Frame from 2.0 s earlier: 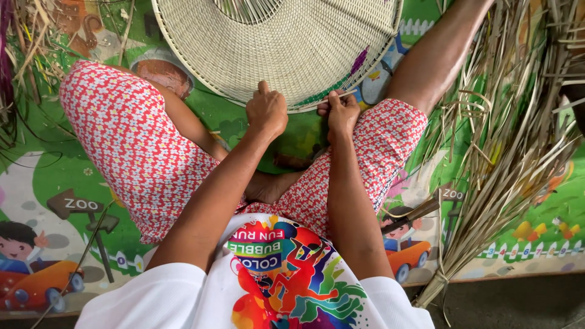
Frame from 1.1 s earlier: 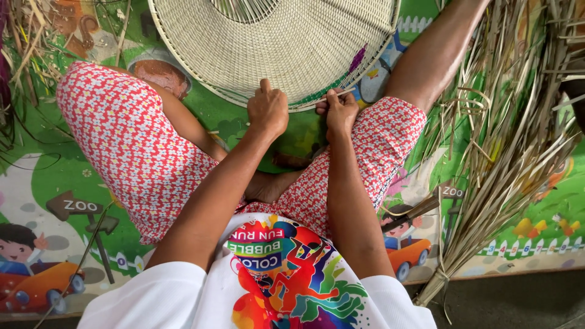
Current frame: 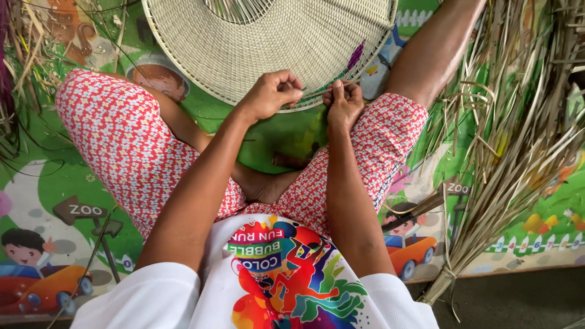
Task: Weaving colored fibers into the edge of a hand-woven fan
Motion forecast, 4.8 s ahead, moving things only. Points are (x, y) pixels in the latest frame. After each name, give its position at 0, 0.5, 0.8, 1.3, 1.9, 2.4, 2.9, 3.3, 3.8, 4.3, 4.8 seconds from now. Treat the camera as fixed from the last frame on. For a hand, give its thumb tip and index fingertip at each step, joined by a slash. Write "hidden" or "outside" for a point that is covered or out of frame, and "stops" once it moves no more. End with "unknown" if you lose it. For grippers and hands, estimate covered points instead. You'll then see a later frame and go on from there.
thin wooden weaving needle: (331, 89) (322, 92) (320, 92) (322, 92) (330, 90) (333, 90) (346, 89) (338, 86) (339, 83) (329, 85) (324, 87)
long green fiber strand: (187, 110) (202, 116) (204, 119) (205, 118) (206, 119) (205, 117) (204, 117) (202, 114) (200, 116) (204, 119) (205, 119)
left hand: (302, 97)/(302, 91) (287, 103)/(284, 104) (281, 104)/(283, 108) (282, 98)/(273, 99) (285, 100)/(275, 101) (287, 102)/(279, 103) (300, 97)/(302, 97) (326, 79)/(325, 74) (286, 99)/(286, 95) (288, 99)/(290, 96) (288, 102)/(284, 91)
right hand: (339, 79)/(341, 80) (330, 79)/(333, 80) (326, 80)/(329, 80) (326, 80)/(328, 79) (336, 81)/(338, 82) (343, 81)/(345, 82) (357, 84)/(356, 86) (358, 89)/(352, 91) (351, 74)/(350, 75) (335, 73)/(336, 73) (332, 73)/(332, 73)

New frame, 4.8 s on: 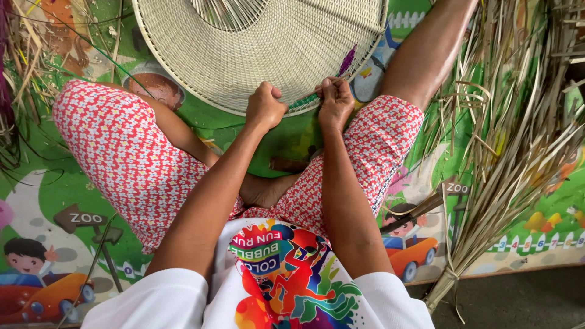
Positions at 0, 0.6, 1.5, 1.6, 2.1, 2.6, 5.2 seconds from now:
thin wooden weaving needle: (318, 92) (317, 93) (319, 93) (318, 93) (334, 92) (336, 101) hidden
left hand: (283, 108)/(278, 97) (280, 109)/(274, 98) (281, 108)/(276, 96) (282, 108)/(276, 96) (284, 109)/(276, 107) (298, 100)/(300, 95) unknown
right hand: (326, 78)/(326, 78) (323, 78)/(323, 80) (327, 82)/(331, 80) (328, 81)/(333, 80) (343, 85)/(343, 86) (344, 89)/(341, 92) unknown

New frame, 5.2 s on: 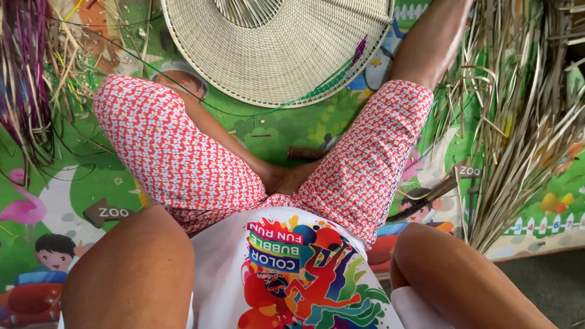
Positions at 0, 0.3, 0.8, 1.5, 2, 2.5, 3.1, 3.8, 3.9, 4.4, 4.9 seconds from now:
round woven straw fan: (276, 38) (276, 38) (276, 38) (276, 38) (276, 38) (276, 38) (275, 20) (279, 20) (280, 19) (276, 23) (275, 24)
long green fiber strand: (233, 113) (233, 113) (233, 113) (233, 113) (233, 113) (281, 97) (317, 81) (299, 94) (311, 87) (322, 81) (348, 61)

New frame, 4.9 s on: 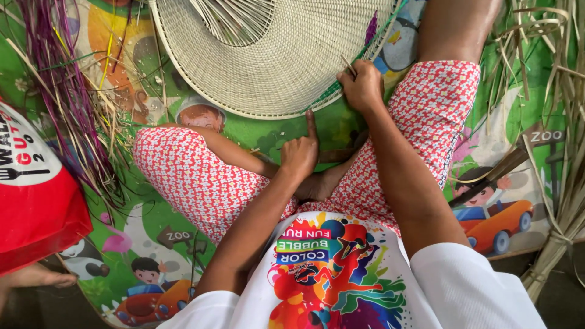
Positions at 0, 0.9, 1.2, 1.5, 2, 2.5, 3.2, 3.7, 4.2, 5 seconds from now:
round woven straw fan: (272, 48) (272, 50) (272, 50) (272, 51) (272, 51) (272, 51) (269, 51) (257, 50) (254, 51) (252, 60)
thin wooden weaving needle: (350, 68) (346, 67) (346, 66) (347, 65) (347, 65) (348, 64) (362, 64) (374, 60) (368, 56) (359, 74)
long green fiber strand: (364, 55) (369, 51) (368, 51) (368, 51) (368, 50) (369, 50) (369, 50) (346, 58) (346, 58) (339, 67)
short brown wooden piece: (335, 155) (335, 155) (335, 155) (335, 155) (335, 155) (335, 155) (335, 155) (340, 135) (308, 116) hidden
left hand: (306, 150)/(307, 112) (307, 150)/(307, 112) (307, 149)/(307, 111) (307, 149)/(307, 112) (307, 150)/(307, 112) (308, 150)/(307, 112) (312, 143)/(318, 123) (323, 142)/(321, 134) (326, 158)/(322, 131) (295, 101)/(298, 104)
right hand: (339, 73)/(355, 80) (340, 74)/(351, 74) (342, 72)/(352, 73) (342, 72)/(354, 73) (343, 73)/(351, 71) (343, 72)/(352, 71) (335, 73)/(358, 68) (358, 50)/(360, 62) (348, 57)/(353, 68) (345, 69)/(360, 76)

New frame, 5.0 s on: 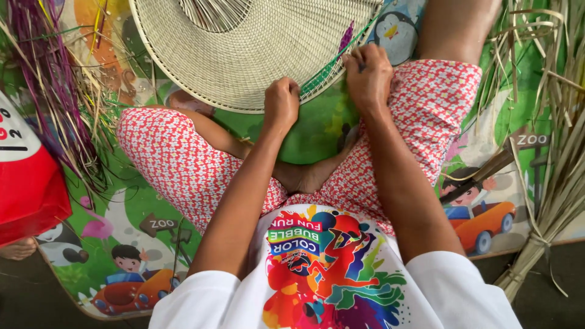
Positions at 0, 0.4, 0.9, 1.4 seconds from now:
thin wooden weaving needle: (360, 62) (337, 60) (327, 95) (328, 86)
long green fiber strand: (340, 53) (325, 69) (331, 65) (331, 64)
left hand: (294, 88)/(296, 91) (283, 83)/(281, 82) (284, 91)/(282, 89) (291, 85)/(293, 88)
right hand: (346, 56)/(361, 64) (335, 61)/(336, 50) (326, 101)/(332, 100) (331, 92)/(336, 92)

